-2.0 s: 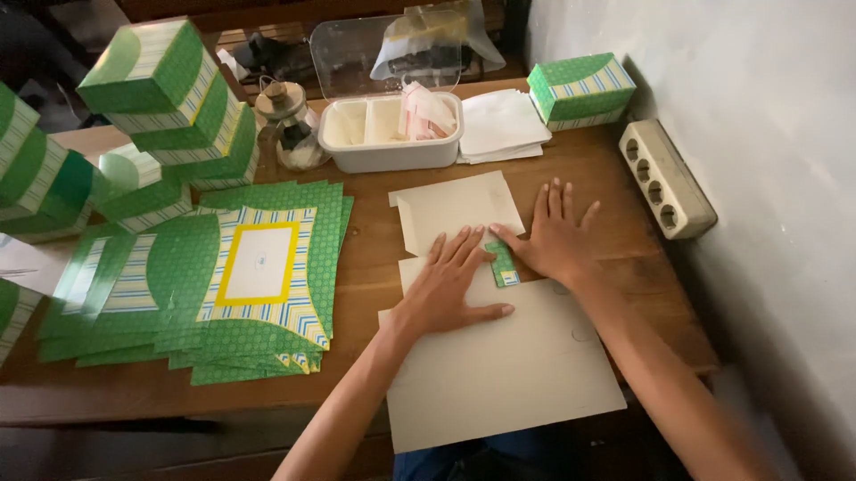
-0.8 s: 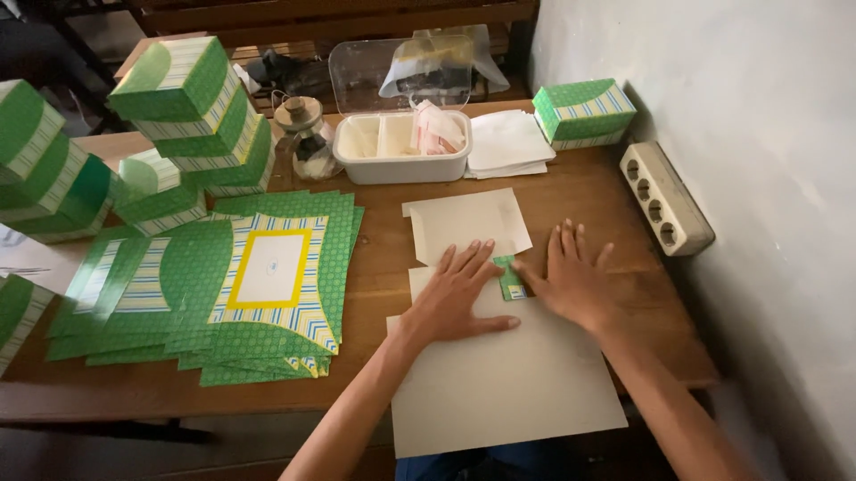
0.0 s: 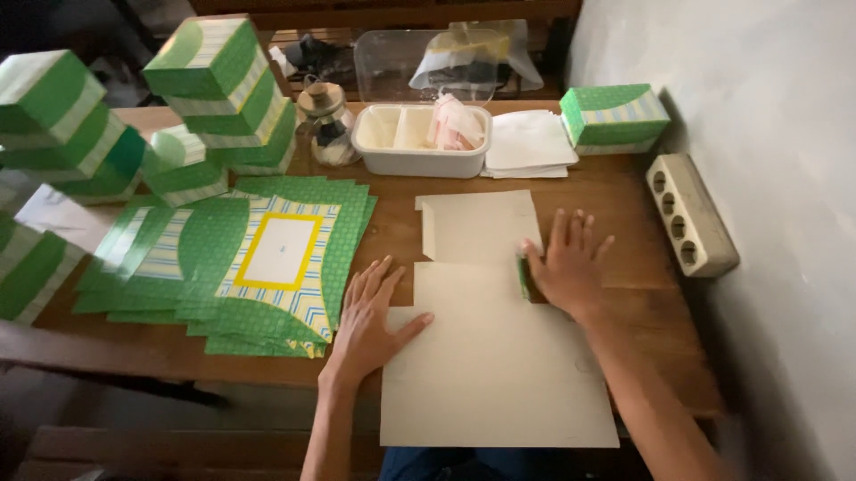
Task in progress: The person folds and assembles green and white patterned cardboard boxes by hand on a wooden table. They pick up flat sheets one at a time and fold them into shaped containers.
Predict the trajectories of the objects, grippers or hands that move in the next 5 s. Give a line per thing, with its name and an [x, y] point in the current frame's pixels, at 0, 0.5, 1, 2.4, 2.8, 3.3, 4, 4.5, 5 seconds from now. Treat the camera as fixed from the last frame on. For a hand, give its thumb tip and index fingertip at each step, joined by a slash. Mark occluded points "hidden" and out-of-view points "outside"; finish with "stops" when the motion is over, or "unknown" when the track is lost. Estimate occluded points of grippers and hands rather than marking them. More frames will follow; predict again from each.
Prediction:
left hand: [432, 324]/[406, 271] [429, 326]/[399, 271] [428, 320]/[410, 262] [428, 299]/[399, 256] [429, 290]/[398, 247] [432, 259]/[401, 222] [430, 302]/[401, 260] [432, 265]/[399, 230] [435, 286]/[406, 244]
right hand: [524, 242]/[561, 214] [488, 271]/[477, 252] [445, 304]/[446, 261] [442, 305]/[440, 271] stops

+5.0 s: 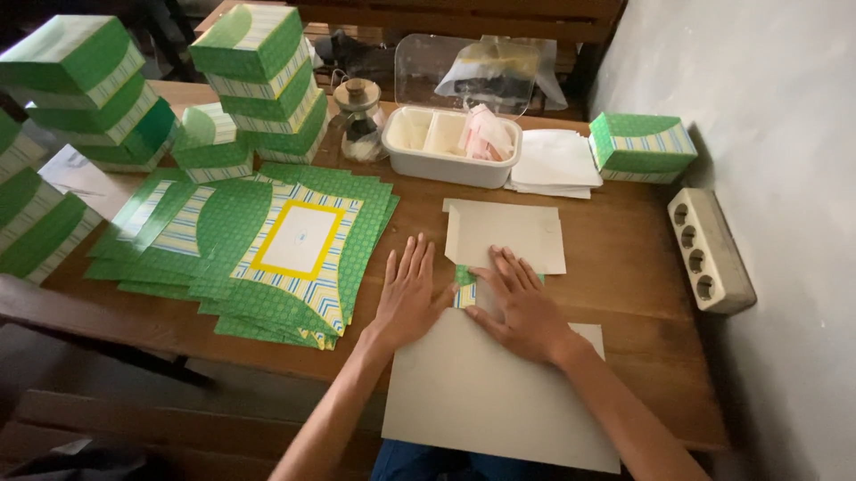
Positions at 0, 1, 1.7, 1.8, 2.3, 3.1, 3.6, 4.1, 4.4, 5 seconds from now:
green patterned cardboard box blank: [500, 334] [498, 334] [498, 335] [500, 333] [499, 335] [512, 335] [533, 286] [497, 318] [483, 317] [488, 317]
left hand: [458, 291]/[432, 246] [469, 263]/[430, 225] [453, 304]/[423, 261] [453, 300]/[425, 256] [466, 264]/[436, 229] [404, 223]/[432, 207] [445, 257]/[453, 250] [453, 268]/[428, 259] [501, 313]/[512, 289] [515, 307]/[517, 279]
right hand: [467, 308]/[470, 274] [466, 308]/[470, 277] [470, 309]/[469, 274] [470, 308]/[468, 271] [477, 299]/[485, 269] [493, 261]/[500, 277] [580, 232]/[568, 243] [556, 287]/[565, 301] [546, 287]/[557, 302] [516, 296]/[528, 269]

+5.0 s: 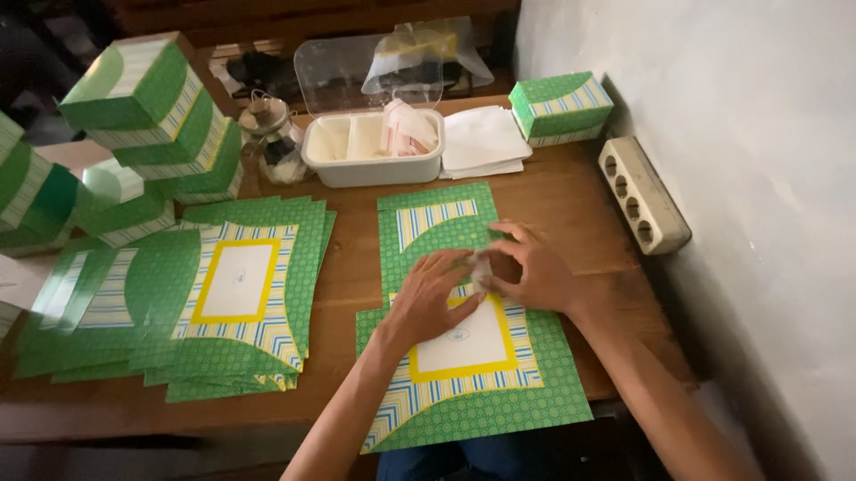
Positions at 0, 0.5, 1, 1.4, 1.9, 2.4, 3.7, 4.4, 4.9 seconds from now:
right hand: [480, 286]/[486, 256] [485, 266]/[497, 220] [477, 244]/[495, 211] [483, 285]/[501, 228] [482, 273]/[497, 223] [476, 243]/[498, 209] [477, 239]/[500, 203] [489, 285]/[508, 239] [485, 286]/[501, 249]

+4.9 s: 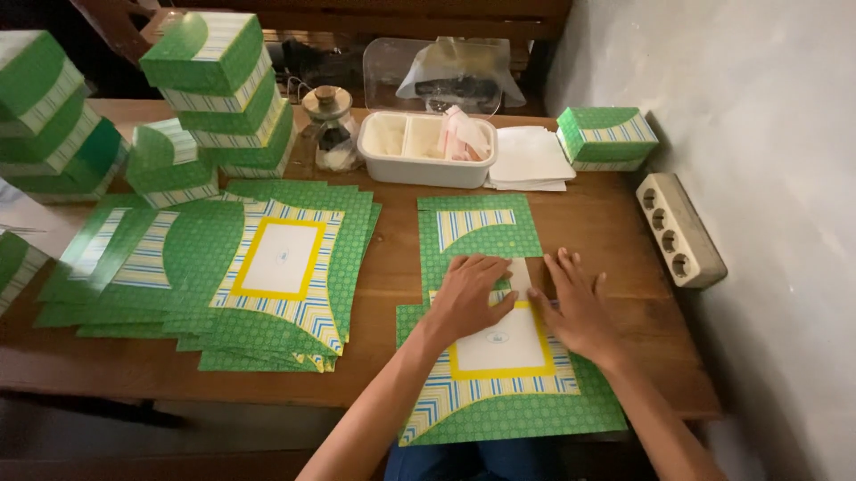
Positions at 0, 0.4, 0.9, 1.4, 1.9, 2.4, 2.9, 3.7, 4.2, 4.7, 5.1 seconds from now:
green patterned cardboard box blank: [495, 318] [502, 324] [508, 324] [510, 319] [513, 317] [514, 322] [511, 322] [517, 326] stops
left hand: [515, 295]/[509, 278] [497, 271]/[494, 254] [460, 289]/[437, 266] [451, 238]/[433, 222] [450, 218]/[441, 192] [454, 206]/[440, 198] [459, 204]/[432, 206] [450, 253]/[427, 223] [475, 288]/[460, 240] [462, 284]/[455, 236] [471, 307]/[464, 242]
right hand: [527, 290]/[542, 258] [525, 255]/[538, 226] [530, 260]/[515, 235] [513, 266]/[506, 247] [518, 263]/[510, 246] [529, 273]/[506, 258] [536, 272]/[515, 254] [484, 315]/[473, 276] [487, 297]/[474, 280] stops

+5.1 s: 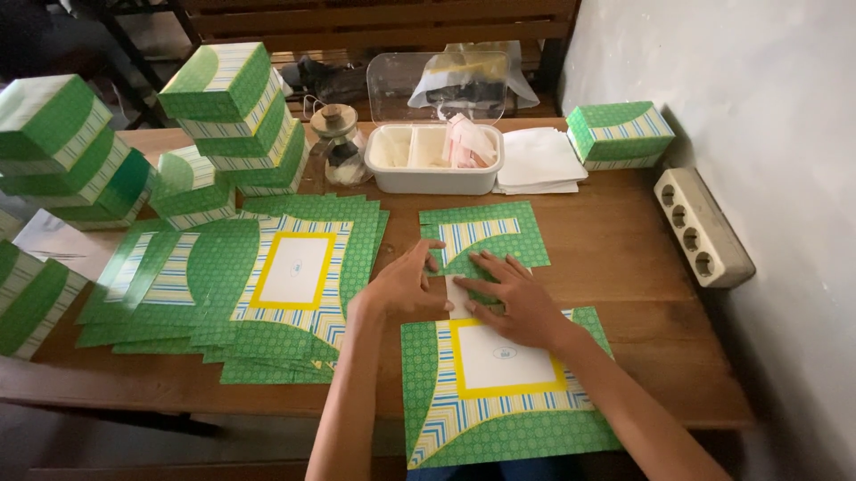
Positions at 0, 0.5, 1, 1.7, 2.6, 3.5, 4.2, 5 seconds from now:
green patterned cardboard box blank: [500, 331] [501, 331] [501, 331] [501, 333] [500, 335] [500, 336] [488, 342] [476, 344]
left hand: [449, 312]/[444, 248] [450, 305]/[444, 249] [445, 283]/[440, 250] [445, 312]/[443, 269] [445, 286]/[435, 260] [448, 321]/[433, 290] [433, 294]/[418, 269] [417, 306]/[413, 278]
right hand: [465, 306]/[455, 285] [466, 305]/[456, 284] [466, 306]/[456, 285] [466, 307]/[456, 285] [466, 310]/[455, 289] [465, 310]/[454, 285] [514, 302]/[503, 264] [524, 311]/[542, 296]

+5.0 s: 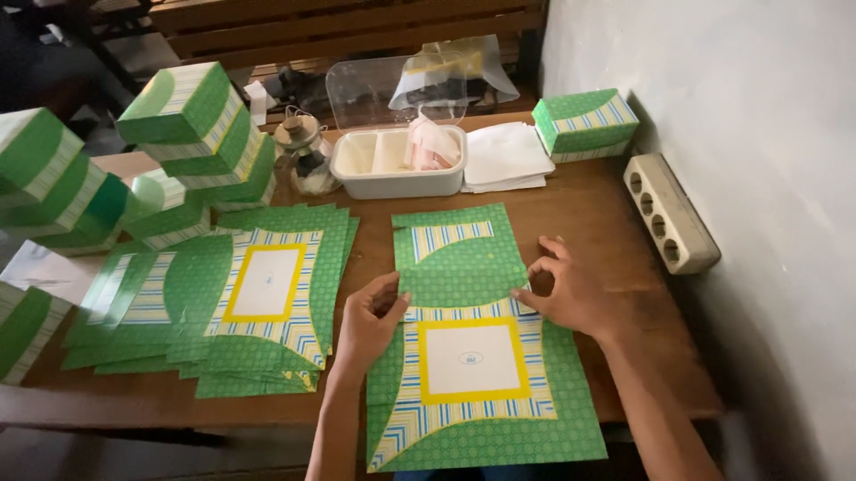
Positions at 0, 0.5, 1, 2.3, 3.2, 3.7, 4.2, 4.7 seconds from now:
green patterned cardboard box blank: [468, 335] [459, 275] [487, 329] [472, 345] [461, 330] [465, 323] stops
left hand: [407, 302]/[402, 275] [385, 285]/[379, 266] [377, 369]/[395, 371] [426, 347]/[437, 316] [490, 336]/[488, 265] [493, 323]/[503, 258] [484, 312]/[484, 241] [484, 306]/[485, 264]
right hand: [514, 300]/[532, 284] [541, 243]/[538, 241] [580, 305]/[565, 306] [494, 341]/[475, 329] [535, 270]/[549, 295] [535, 247]/[528, 243] [496, 274]/[492, 262] [497, 277]/[496, 253]

